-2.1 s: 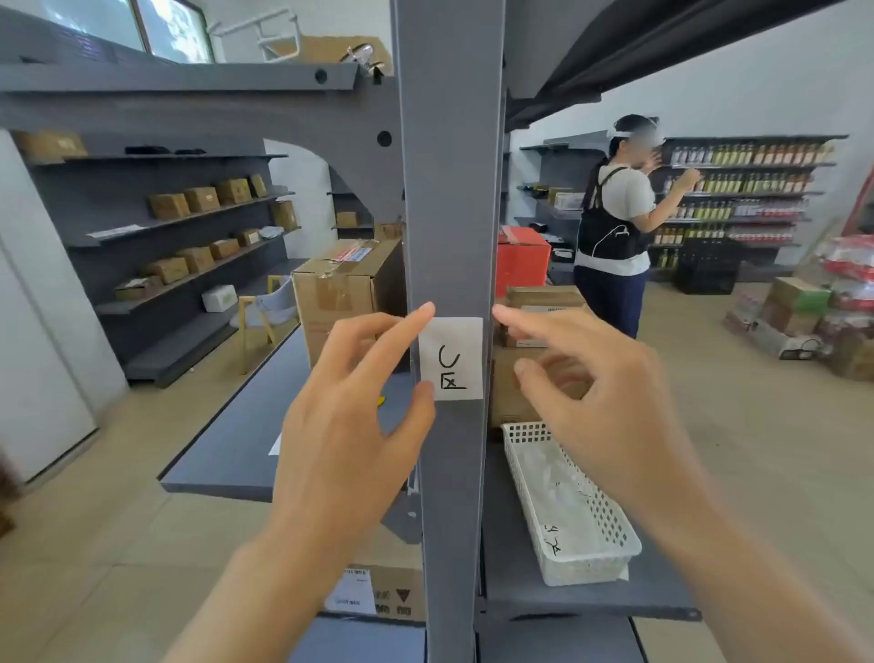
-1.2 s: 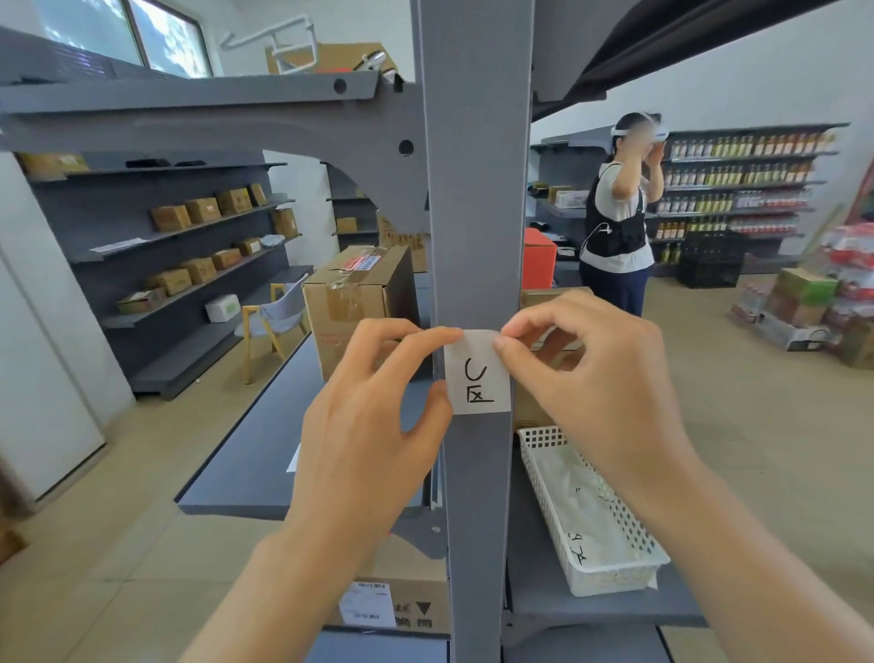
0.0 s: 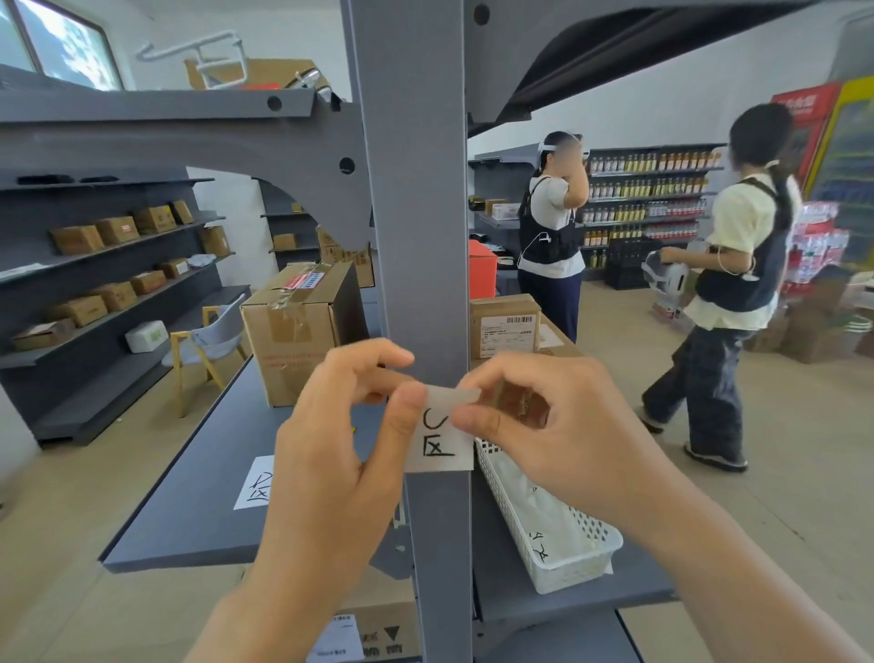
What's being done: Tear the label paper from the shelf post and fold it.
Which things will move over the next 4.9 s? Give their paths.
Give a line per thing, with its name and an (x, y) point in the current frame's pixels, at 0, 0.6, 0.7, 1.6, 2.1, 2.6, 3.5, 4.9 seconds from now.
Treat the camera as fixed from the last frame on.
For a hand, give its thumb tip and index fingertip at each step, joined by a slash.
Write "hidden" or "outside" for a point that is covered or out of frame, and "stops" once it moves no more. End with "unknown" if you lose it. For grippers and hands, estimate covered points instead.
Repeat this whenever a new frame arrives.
white label marked C区: (441, 429) (475, 410) (472, 415) (449, 416) (443, 400) (440, 404) (468, 399) (553, 438)
left hand: (424, 382)/(407, 351) (467, 423)/(475, 402) (472, 441)/(478, 403) (446, 431)/(449, 381) (441, 399)/(427, 397) (422, 383)/(441, 386) (441, 391)/(451, 376) (551, 462)/(557, 419)
right hand: (455, 409)/(461, 406) (490, 384)/(491, 373) (489, 386)/(485, 380) (442, 432)/(432, 387) (461, 377)/(454, 403) (444, 383)/(435, 371) (479, 382)/(466, 376) (564, 427)/(546, 424)

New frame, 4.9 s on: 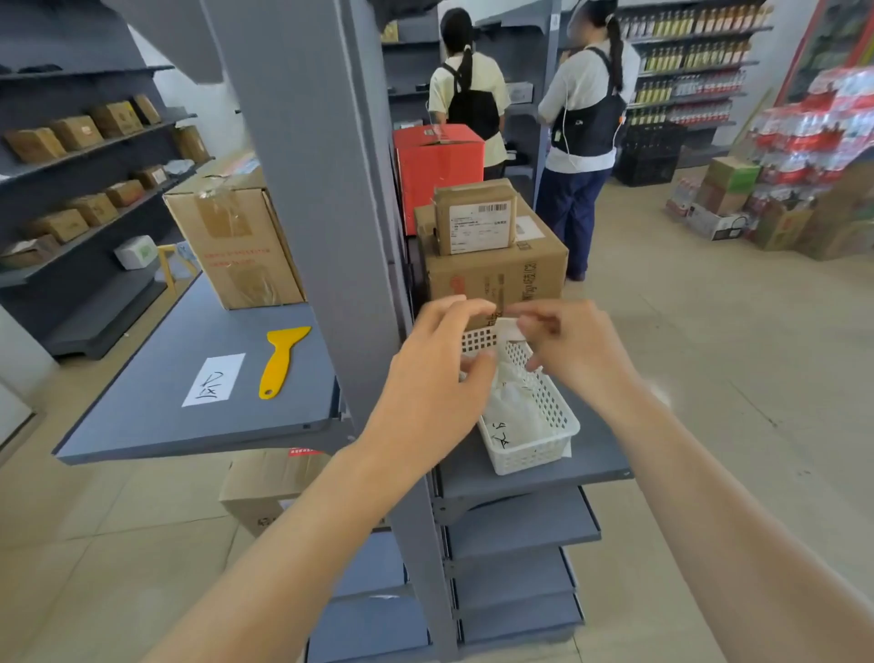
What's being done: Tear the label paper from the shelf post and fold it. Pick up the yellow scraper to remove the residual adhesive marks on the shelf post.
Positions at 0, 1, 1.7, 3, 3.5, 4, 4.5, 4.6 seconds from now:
yellow plastic scraper: (280, 360) hidden (254, 373) (339, 361) (360, 375) (313, 230) (359, 393) (361, 380)
left hand: (492, 350)/(501, 306) (269, 318)/(307, 337) (68, 396)/(74, 359) (158, 330)/(151, 305) (182, 341)/(180, 311) (218, 365)/(232, 342) (215, 378)/(231, 350) (215, 380)/(228, 353)
right hand: (520, 318)/(503, 316) (393, 268)/(364, 267) (233, 351)/(275, 339) (341, 382)/(341, 382) (368, 383)/(361, 395) (334, 254)/(336, 273) (373, 399)/(366, 420) (374, 391)/(367, 411)

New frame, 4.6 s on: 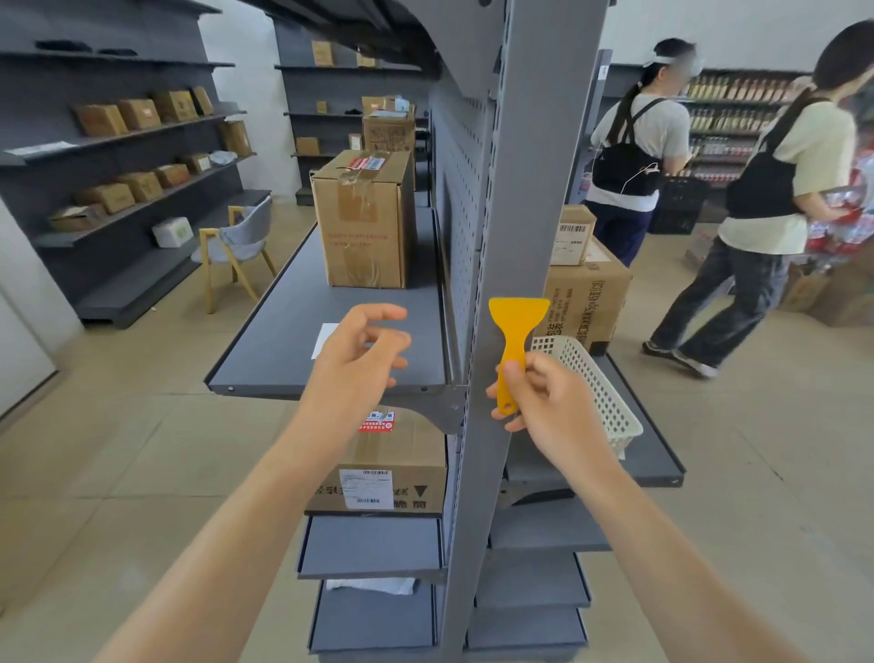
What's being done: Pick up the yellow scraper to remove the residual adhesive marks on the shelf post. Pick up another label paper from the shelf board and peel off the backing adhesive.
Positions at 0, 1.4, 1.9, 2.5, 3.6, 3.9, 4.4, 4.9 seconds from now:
yellow plastic scraper: (515, 344) (515, 263) (391, 326) (365, 298) (366, 288) stops
white label marked D区: (325, 340) (325, 340) (325, 340) (325, 340) (336, 345) (326, 343) (339, 295) (350, 282)
left hand: (395, 329)/(404, 309) (377, 328)/(360, 290) (317, 330)/(326, 302) (284, 316)/(295, 283) (281, 336)/(296, 313) (301, 335)/(305, 309) (328, 291)/(347, 283) (332, 279)/(343, 268)
right hand: (508, 360)/(498, 376) (517, 288)/(504, 304) (402, 349)/(401, 371) (380, 316)/(399, 306) (321, 354)/(351, 331) (308, 354)/(326, 333) (336, 298)/(333, 278) (363, 283)/(352, 281)

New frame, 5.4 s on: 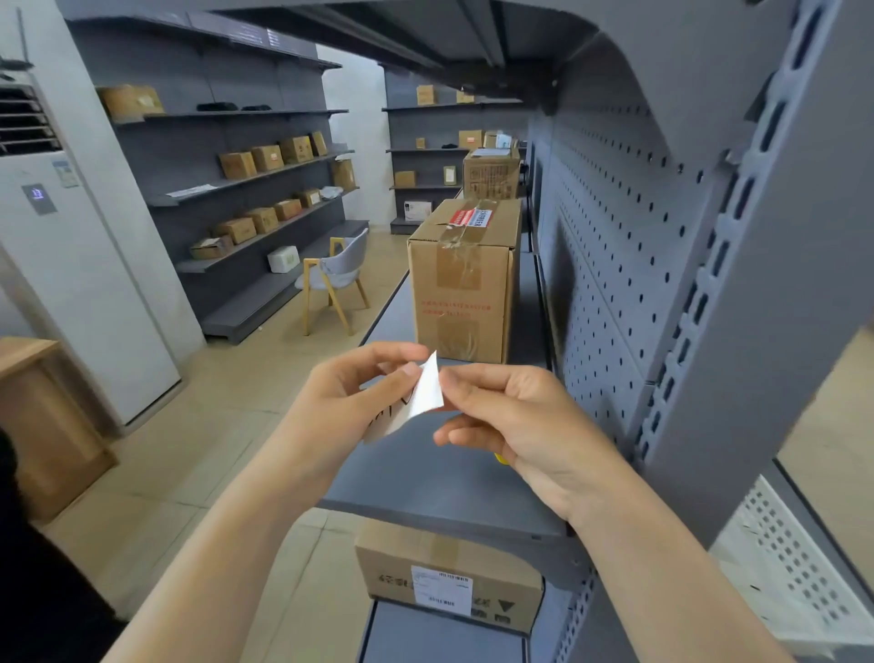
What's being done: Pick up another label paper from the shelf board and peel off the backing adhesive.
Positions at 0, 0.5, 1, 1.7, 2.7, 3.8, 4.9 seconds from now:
white label marked D区: (410, 398) (402, 363) (401, 386) (386, 385) (381, 358) (385, 380) (375, 380)
left hand: (417, 367)/(433, 359) (399, 350)/(384, 321) (399, 364)/(405, 337) (389, 364)/(400, 339) (371, 354)/(348, 321) (382, 341)/(417, 358) (379, 351)/(406, 354)
right hand: (441, 377)/(422, 376) (439, 375)/(427, 382) (449, 352)/(431, 353) (439, 366)/(425, 371) (414, 379)/(402, 376) (418, 384)/(398, 365) (418, 380)/(399, 398)

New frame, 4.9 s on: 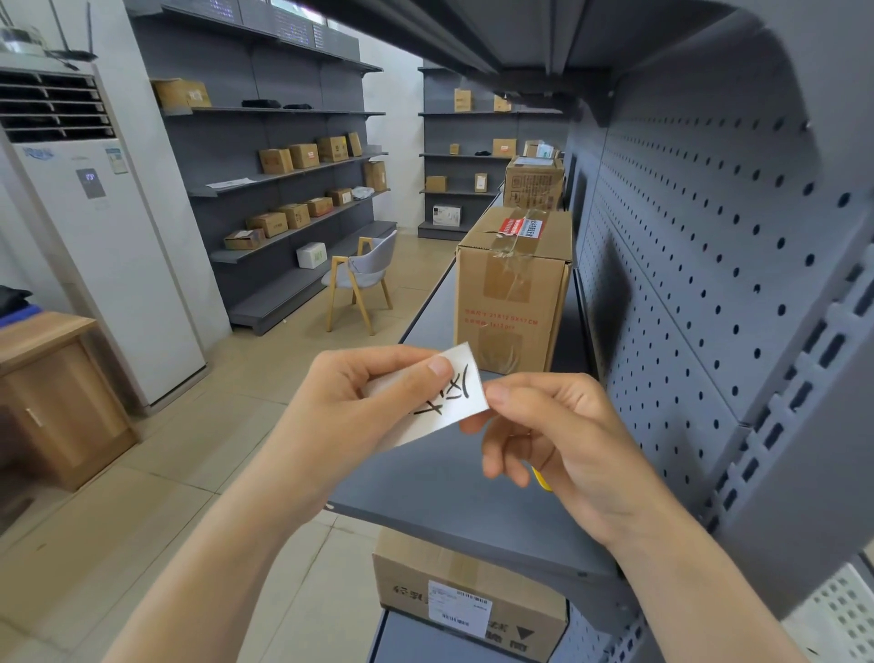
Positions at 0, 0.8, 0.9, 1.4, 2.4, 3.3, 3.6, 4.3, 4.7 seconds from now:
white label marked D区: (437, 396) (434, 403) (439, 407) (477, 379) (476, 375) (470, 425) (468, 398) (461, 348) (547, 397)
translucent label backing paper: hidden hidden hidden hidden hidden hidden (470, 429) (859, 501) outside
left hand: (442, 365)/(465, 369) (449, 379)/(475, 379) (455, 380)/(474, 356) (471, 402)/(483, 379) (466, 394)/(472, 381) (474, 392)/(501, 399) (441, 379)/(468, 390) (400, 358)/(440, 363) (543, 393)/(624, 436)
right hand: (481, 400)/(460, 417) (473, 399)/(460, 417) (477, 394)/(460, 411) (478, 381)/(464, 402) (480, 395)/(462, 410) (479, 398)/(471, 416) (488, 401)/(482, 421) outside outside

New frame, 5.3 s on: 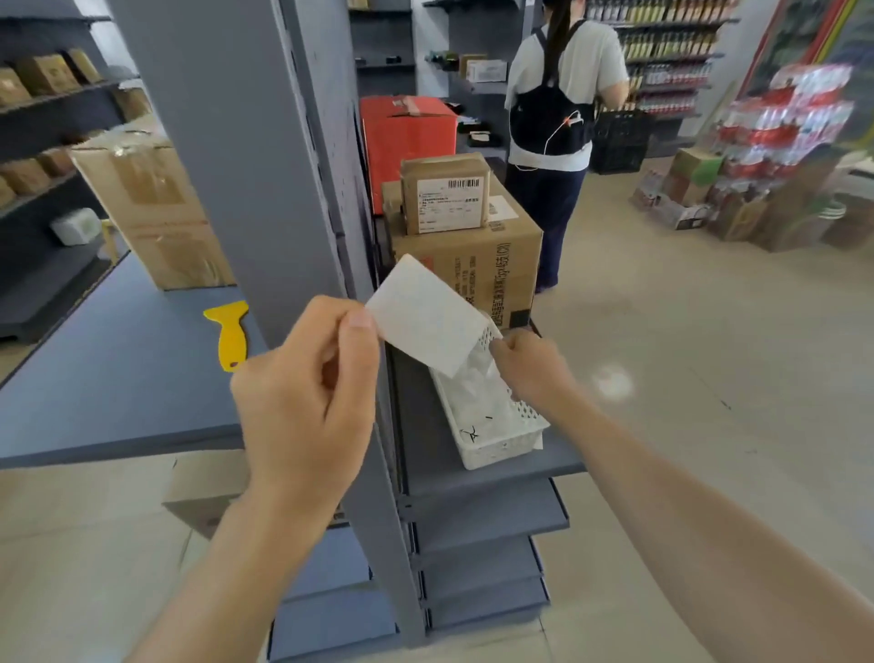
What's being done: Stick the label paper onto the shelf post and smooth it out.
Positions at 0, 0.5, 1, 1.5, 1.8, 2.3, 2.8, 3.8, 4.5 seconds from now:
white label marked D区: (426, 314) (438, 324) (354, 289) (225, 251) (215, 244) (255, 293) (222, 213) (249, 223) (265, 221)
translucent label backing paper: (485, 358) (475, 374) hidden hidden hidden hidden hidden hidden hidden
left hand: (341, 308)/(371, 345) (362, 308)/(385, 331) (266, 278)/(313, 310) (121, 229)/(192, 284) (44, 212)/(135, 231) (199, 247)/(205, 196) (143, 228)/(166, 213) (215, 201)/(182, 217) (238, 211)/(176, 153)
right hand: (498, 341)/(506, 367) (480, 350)/(496, 358) (462, 234)/(476, 234) (250, 269)/(261, 254) (269, 237)/(256, 215) (280, 253)/(247, 246) (256, 210)/(263, 241) (241, 167)/(315, 126) (279, 188)/(344, 172)

